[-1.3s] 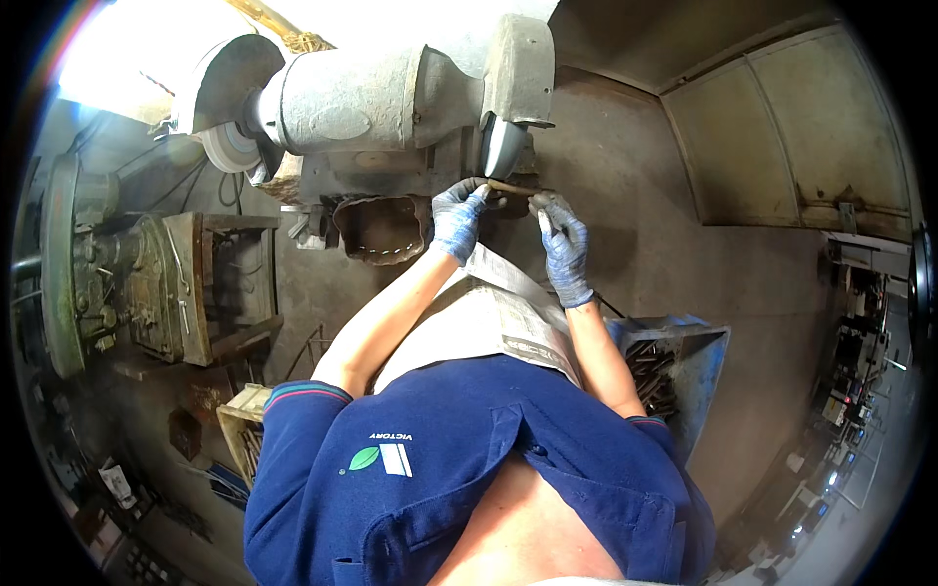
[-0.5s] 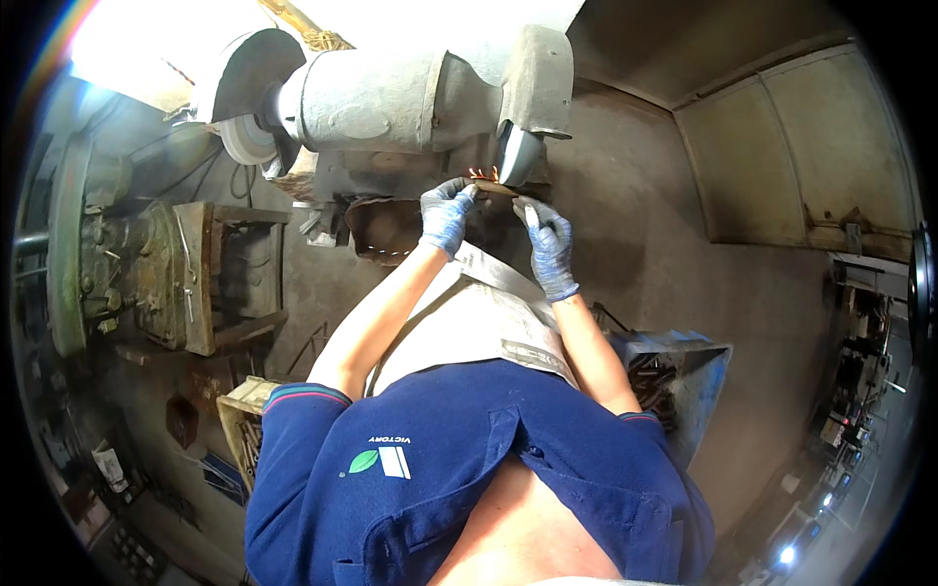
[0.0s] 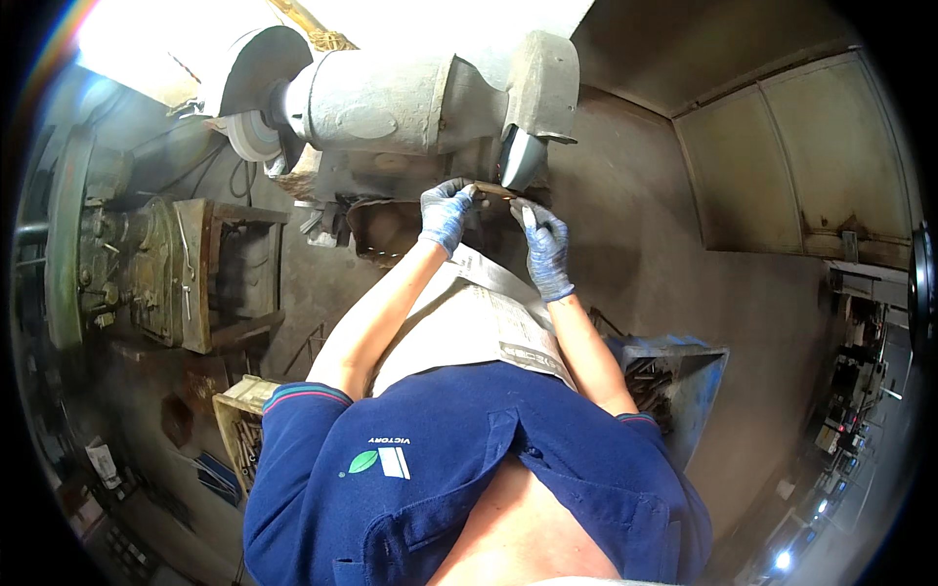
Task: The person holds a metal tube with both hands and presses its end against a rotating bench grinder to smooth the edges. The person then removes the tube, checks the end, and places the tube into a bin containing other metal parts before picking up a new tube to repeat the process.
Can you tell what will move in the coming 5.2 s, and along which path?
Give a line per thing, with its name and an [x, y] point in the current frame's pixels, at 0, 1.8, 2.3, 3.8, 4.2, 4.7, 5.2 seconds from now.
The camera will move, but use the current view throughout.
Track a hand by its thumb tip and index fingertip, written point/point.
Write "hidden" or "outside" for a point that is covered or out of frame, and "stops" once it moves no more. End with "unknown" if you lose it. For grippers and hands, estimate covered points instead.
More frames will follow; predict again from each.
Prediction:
brown perforated metal tube: [495, 190] [519, 194] [493, 188] [521, 195] [491, 187] [509, 193] [491, 190]
left hand: [476, 187]/[478, 185] [494, 188]/[498, 189] [469, 180]/[474, 181] [500, 188]/[504, 192] [469, 183]/[472, 184] [490, 184]/[494, 188] [463, 188]/[466, 188]
right hand: [523, 212]/[518, 203] [547, 215]/[539, 208] [528, 204]/[514, 198] [543, 219]/[542, 209] [518, 211]/[513, 201] [535, 213]/[531, 205] [511, 217]/[509, 204]

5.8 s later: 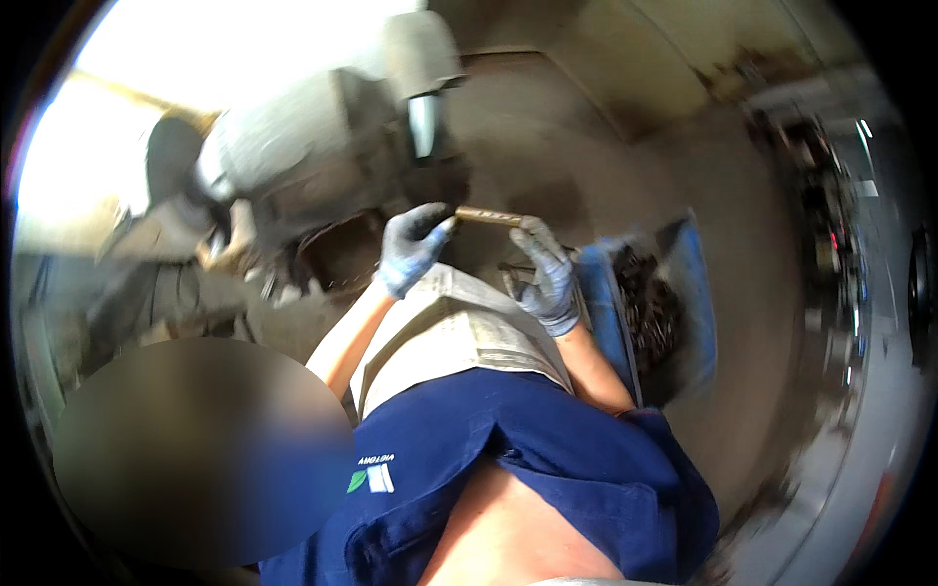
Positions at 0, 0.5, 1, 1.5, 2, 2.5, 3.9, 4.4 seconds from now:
brown perforated metal tube: [490, 217] [655, 292] hidden hidden hidden hidden hidden hidden
brown perforated metal tube: hidden hidden hidden hidden hidden hidden [421, 254] [435, 207]
left hand: [452, 223]/[450, 212] [393, 255]/[394, 253] [350, 335]/[345, 329] [312, 495]/[314, 493] [302, 466]/[304, 465] [313, 479]/[309, 479] [369, 262]/[379, 260] [406, 218]/[409, 210]
right hand: [502, 271]/[515, 231] [641, 302]/[661, 295] [483, 274]/[477, 272] [425, 287]/[429, 287] [436, 289]/[439, 285] [436, 290]/[439, 288] [452, 282]/[446, 260] [466, 234]/[460, 213]

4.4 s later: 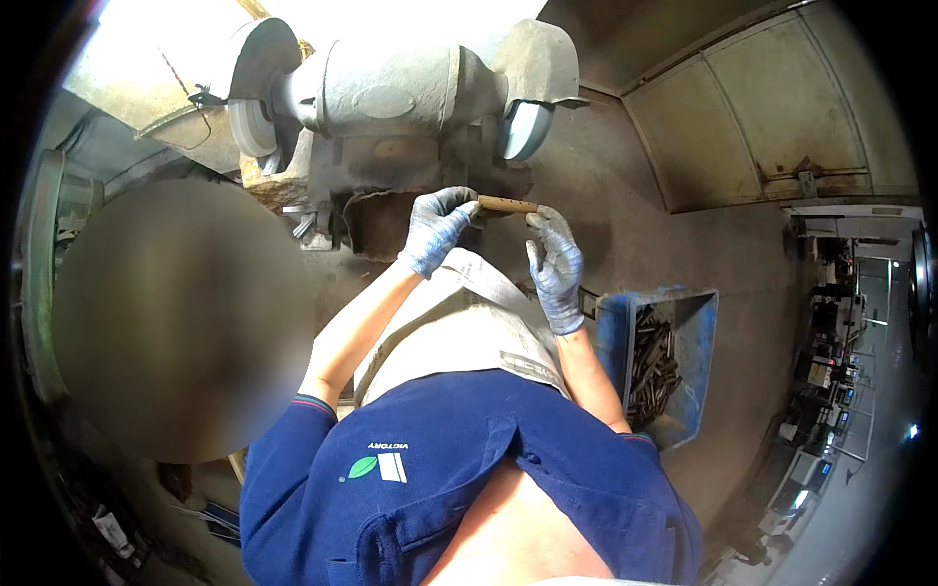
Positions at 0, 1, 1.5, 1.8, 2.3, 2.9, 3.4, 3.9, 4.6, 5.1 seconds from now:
brown perforated metal tube: [507, 205] [497, 168] [513, 172] [490, 166] [501, 182] [517, 187] [513, 181] [521, 172] [509, 171] [495, 167]
left hand: [475, 206]/[480, 200] [475, 167]/[479, 166] [489, 166]/[493, 168] [469, 164]/[473, 167] [466, 186]/[469, 182] [486, 179]/[485, 181] [483, 182]/[484, 178] [497, 169]/[499, 168] [487, 165]/[489, 167] [472, 163]/[474, 165]
right hand: [527, 241]/[530, 220] [518, 194]/[520, 178] [534, 189]/[532, 180] [509, 191]/[510, 177] [522, 227]/[528, 193] [531, 243]/[539, 206] [533, 213]/[533, 194] [542, 192]/[541, 182] [528, 186]/[527, 180] [512, 189]/[513, 189]

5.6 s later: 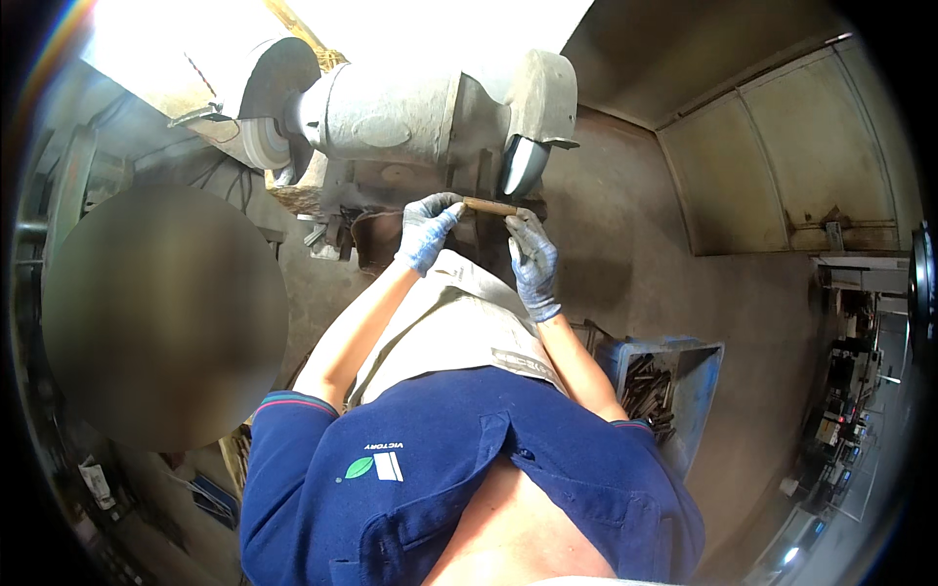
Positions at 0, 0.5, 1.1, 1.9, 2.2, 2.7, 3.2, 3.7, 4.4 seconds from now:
brown perforated metal tube: [490, 207] [508, 252] [650, 384] hidden hidden hidden hidden hidden hidden
brown perforated metal tube: hidden hidden hidden hidden hidden hidden hidden [342, 328] [475, 259]
left hand: [460, 207]/[463, 203] [471, 248]/[478, 232] [405, 259]/[406, 254] [276, 307]/[284, 314] [229, 440]/[233, 436] [272, 419]/[265, 417] [260, 411]/[259, 411] [303, 319]/[313, 312] [445, 245]/[453, 244]
right hand: [507, 237]/[509, 220] [500, 316]/[527, 276] [625, 396]/[645, 393] [482, 306]/[478, 299] [459, 295]/[451, 294] [409, 297]/[407, 296] [449, 305]/[447, 301] [389, 375]/[365, 342] [492, 286]/[491, 271]

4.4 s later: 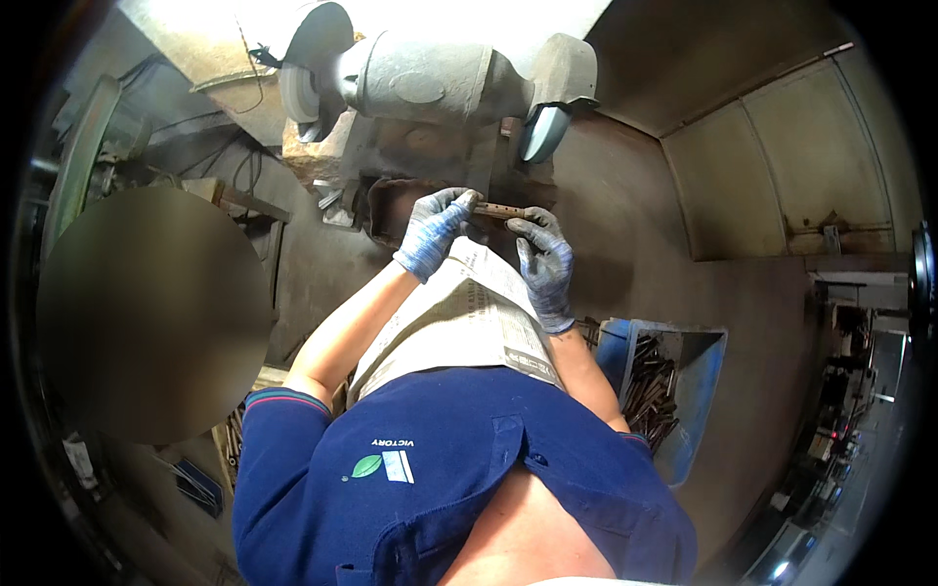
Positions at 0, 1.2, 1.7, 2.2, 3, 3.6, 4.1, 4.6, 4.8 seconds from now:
brown perforated metal tube: [498, 211] [539, 178] [516, 172] [519, 174] [530, 185] [531, 185] [532, 180] [530, 176] [516, 170]
left hand: [470, 196]/[476, 199] [521, 172]/[525, 173] [499, 167]/[502, 168] [499, 168]/[503, 171] [496, 179]/[500, 179] [503, 176]/[503, 177] [507, 176]/[508, 174] [511, 172]/[513, 173] [496, 166]/[499, 168]
right hand: [514, 237]/[514, 222] [560, 197]/[558, 188] [531, 193]/[534, 184] [536, 192]/[537, 185] [535, 234]/[552, 202] [542, 224]/[549, 199] [551, 209]/[549, 193] [549, 200]/[549, 188] [532, 194]/[533, 183]

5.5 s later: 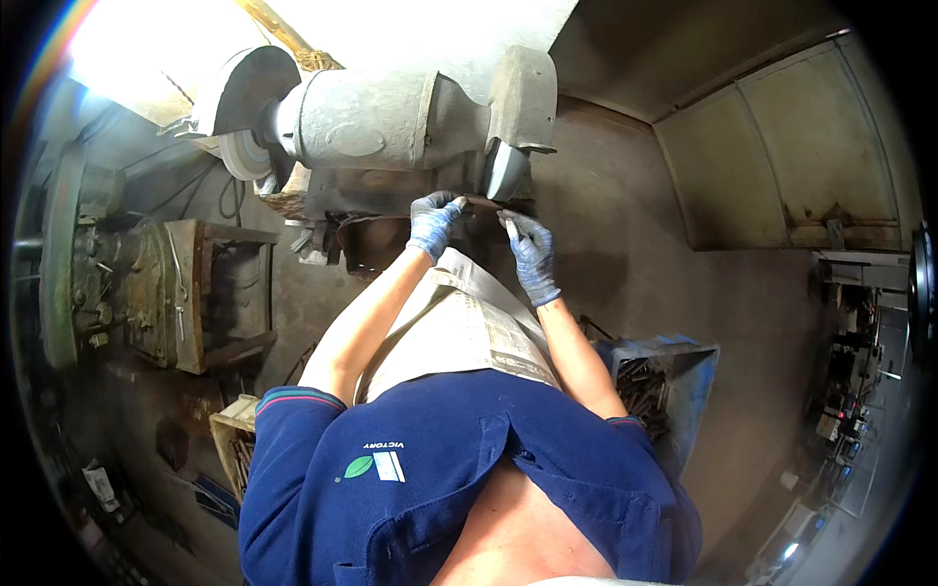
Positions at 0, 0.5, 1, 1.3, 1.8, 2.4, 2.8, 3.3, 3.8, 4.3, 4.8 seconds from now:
brown perforated metal tube: [485, 204] [476, 211] [485, 252] [487, 232] [503, 209] [473, 214] [512, 277] hidden hidden hidden hidden
left hand: [465, 197]/[468, 201] [447, 212]/[451, 210] [449, 250]/[453, 239] [454, 232]/[459, 225] [482, 199]/[486, 202] [444, 209]/[448, 206] [479, 262]/[488, 255] [433, 279]/[439, 275] [263, 349]/[266, 343] [253, 432]/[251, 430] [258, 397]/[257, 395]
right hand: [504, 222]/[503, 216] [493, 244]/[497, 224] [490, 314]/[510, 272] [502, 274]/[510, 250] [527, 226]/[524, 219] [484, 257]/[493, 228] [493, 342]/[522, 307] [601, 393]/[618, 389] [485, 314]/[483, 306] [456, 298]/[454, 288] [456, 306]/[455, 293]

